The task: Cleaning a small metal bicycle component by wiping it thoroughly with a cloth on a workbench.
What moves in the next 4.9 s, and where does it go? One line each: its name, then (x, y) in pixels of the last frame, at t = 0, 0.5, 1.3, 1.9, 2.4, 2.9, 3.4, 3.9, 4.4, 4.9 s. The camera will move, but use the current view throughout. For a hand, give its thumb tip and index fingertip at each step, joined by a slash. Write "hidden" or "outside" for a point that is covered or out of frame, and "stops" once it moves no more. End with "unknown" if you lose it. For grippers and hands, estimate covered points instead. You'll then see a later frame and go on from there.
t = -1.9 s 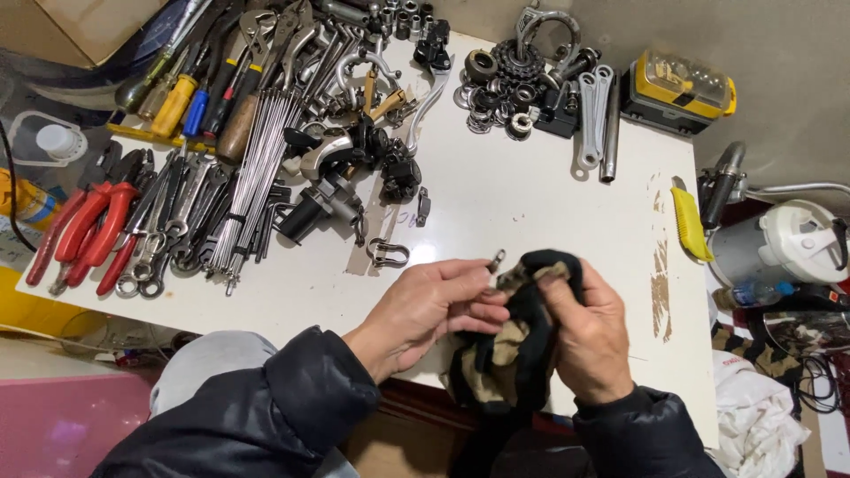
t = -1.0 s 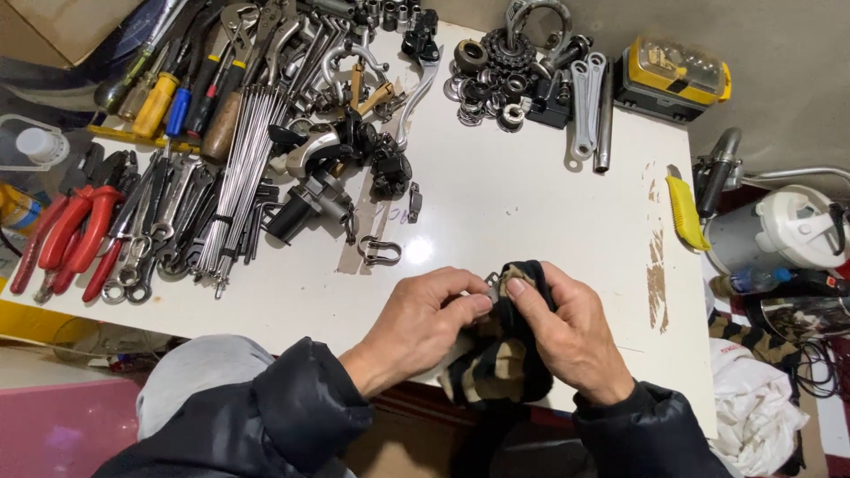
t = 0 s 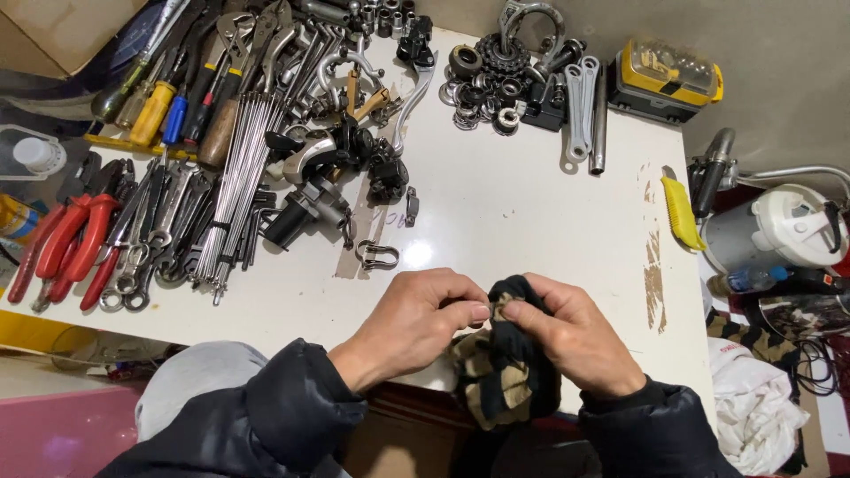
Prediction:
black and tan camouflage cloth: (505, 358) (468, 332) (494, 289) (486, 285) (501, 304) (505, 315) (503, 315) (513, 310) (513, 308) (507, 315)
small silver metal clamp: (482, 313) (460, 232) (450, 231) hidden hidden hidden hidden hidden (497, 281) (497, 277)
left hand: (484, 308)/(489, 314) (447, 245)/(449, 260) (441, 245)/(444, 248) (454, 286)/(470, 290) (485, 282)/(496, 294) (487, 287)/(494, 292) (478, 293)/(481, 299) (488, 300)/(491, 301) (492, 295)/(497, 295) (497, 309)/(501, 299)
right hand: (501, 304)/(495, 315) (431, 384)/(423, 354) (459, 349)/(429, 319) (472, 297)/(472, 272) (491, 301)/(493, 293) (512, 272)/(505, 255) (512, 296)/(502, 263) (517, 282)/(512, 256) (537, 284)/(523, 251) (523, 300)/(505, 255)

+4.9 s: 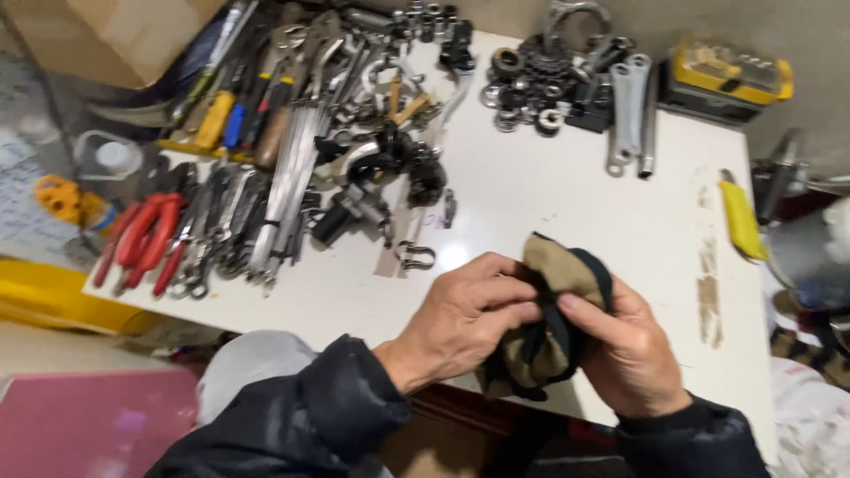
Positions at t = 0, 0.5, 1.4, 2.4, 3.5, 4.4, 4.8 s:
black and tan camouflage cloth: (549, 316) (562, 308) (534, 306) (539, 316) (533, 314) (543, 332) (553, 343)
left hand: (538, 309)/(542, 299) (534, 295)/(540, 287) (498, 318)/(518, 321) (516, 314)/(497, 328) (520, 308)/(542, 299) (521, 302)/(528, 289) (542, 318)/(550, 309)
right hand: (565, 301)/(548, 256) (596, 274)/(578, 234) (530, 313)/(516, 282) (536, 294)/(525, 277) (551, 286)/(528, 259) (554, 282)/(527, 277) (555, 284)/(542, 309)

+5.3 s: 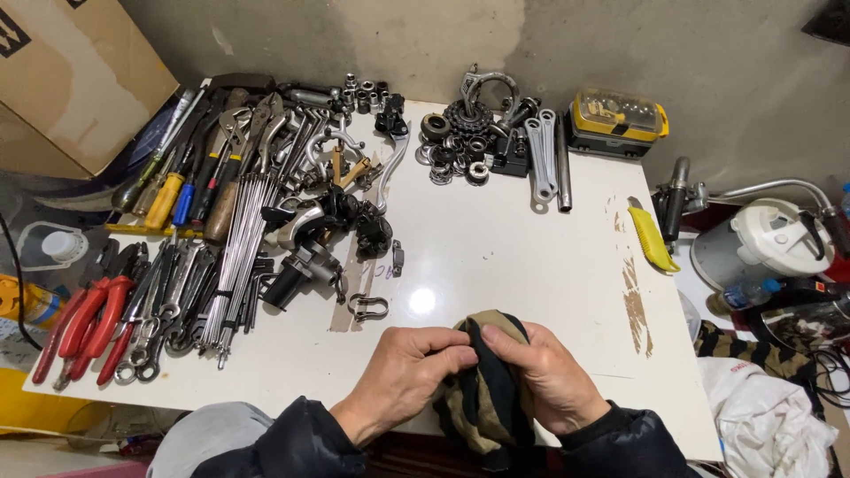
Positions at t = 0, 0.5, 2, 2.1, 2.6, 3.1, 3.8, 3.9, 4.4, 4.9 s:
black and tan camouflage cloth: (486, 382) (483, 377) (482, 371) (481, 371) (483, 368) (475, 367) (475, 376) (473, 376) (473, 377) (476, 363)
small silver metal clamp: hidden hidden (457, 326) (460, 328) (436, 305) hidden hidden hidden hidden hidden
left hand: (475, 354)/(478, 357) (467, 342)/(475, 331) (471, 345)/(482, 323) (469, 338)/(482, 318) (452, 316)/(451, 299) (456, 364)/(474, 358) (453, 361)/(468, 358) (455, 364)/(483, 340) (454, 369)/(466, 365) (450, 373)/(464, 320)
right hand: (481, 327)/(479, 351) (484, 324)/(466, 337) (481, 329)/(466, 309) (478, 331)/(464, 309) (487, 328)/(470, 307) (471, 345)/(465, 346) (477, 346)/(478, 345) (478, 350)/(485, 354) (482, 355)/(497, 359) (469, 353)/(455, 313)

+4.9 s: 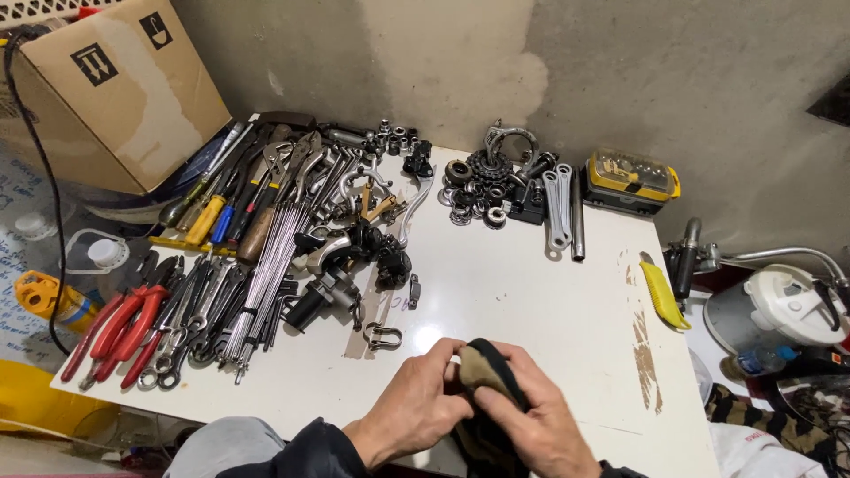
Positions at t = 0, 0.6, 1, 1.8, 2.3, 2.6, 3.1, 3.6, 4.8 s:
black and tan camouflage cloth: (486, 401) (481, 402) (479, 404) (479, 405) (473, 404) (484, 413) (480, 381) (501, 362) (484, 360)
left hand: (461, 409)/(477, 358) (462, 402)/(473, 350) (463, 404)/(473, 348) (466, 407)/(475, 357) (475, 375)/(463, 353) (473, 370)/(444, 377) (467, 401)/(482, 409) (472, 390)/(483, 392) (446, 383)/(463, 397)
right hand: (481, 390)/(469, 350) (478, 380)/(467, 355) (478, 380)/(466, 353) (476, 381)/(469, 355) (463, 431)/(473, 352) (506, 414)/(473, 368) (474, 384)/(474, 345) (496, 357)/(498, 331) (475, 382)/(487, 325)

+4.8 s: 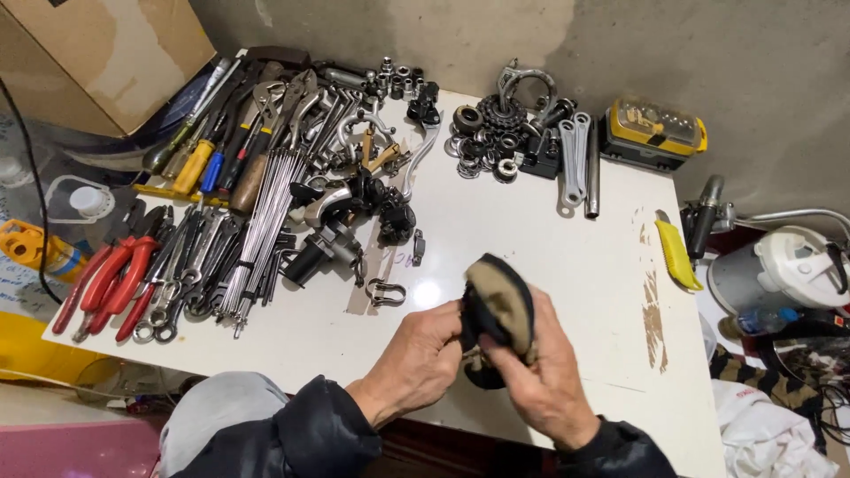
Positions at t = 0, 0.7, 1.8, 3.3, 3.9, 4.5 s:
black and tan camouflage cloth: (495, 316) (522, 306) (480, 311) (504, 324) (497, 324) (494, 354)
small silver metal clamp: hidden (472, 302) hidden (491, 330) hidden hidden
left hand: (454, 338)/(472, 353) (473, 310)/(488, 320) (479, 339)/(488, 331) (491, 346)/(505, 335) (483, 334)/(497, 318) (487, 341)/(495, 334)
right hand: (486, 339)/(500, 280) (534, 293)/(533, 265) (491, 327)/(477, 290) (513, 303)/(516, 323) (508, 331)/(500, 286) (498, 339)/(487, 335)

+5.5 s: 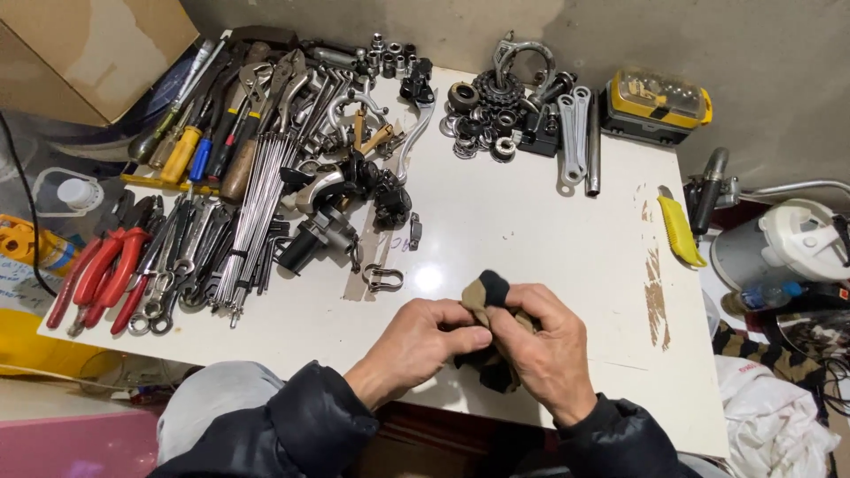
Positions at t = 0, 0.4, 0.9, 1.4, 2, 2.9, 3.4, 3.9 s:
black and tan camouflage cloth: (493, 327) (494, 324) (519, 313) (488, 333) (484, 316) (497, 358) (494, 339) (490, 336)
small silver metal clamp: hidden hidden (473, 290) (468, 300) (474, 309) (482, 325) (475, 354) (473, 355)
left hand: (488, 337)/(496, 329) (490, 340)/(499, 325) (472, 312)/(479, 292) (471, 313)/(476, 286) (484, 333)/(491, 303) (486, 332)/(494, 305) (485, 337)/(493, 325) (483, 333)/(488, 339)
right hand: (490, 312)/(486, 304) (495, 308)/(492, 305) (530, 292)/(545, 259) (497, 295)/(508, 316) (499, 328)/(488, 317) (492, 325)/(499, 325) (482, 331)/(498, 341) (501, 340)/(497, 341)

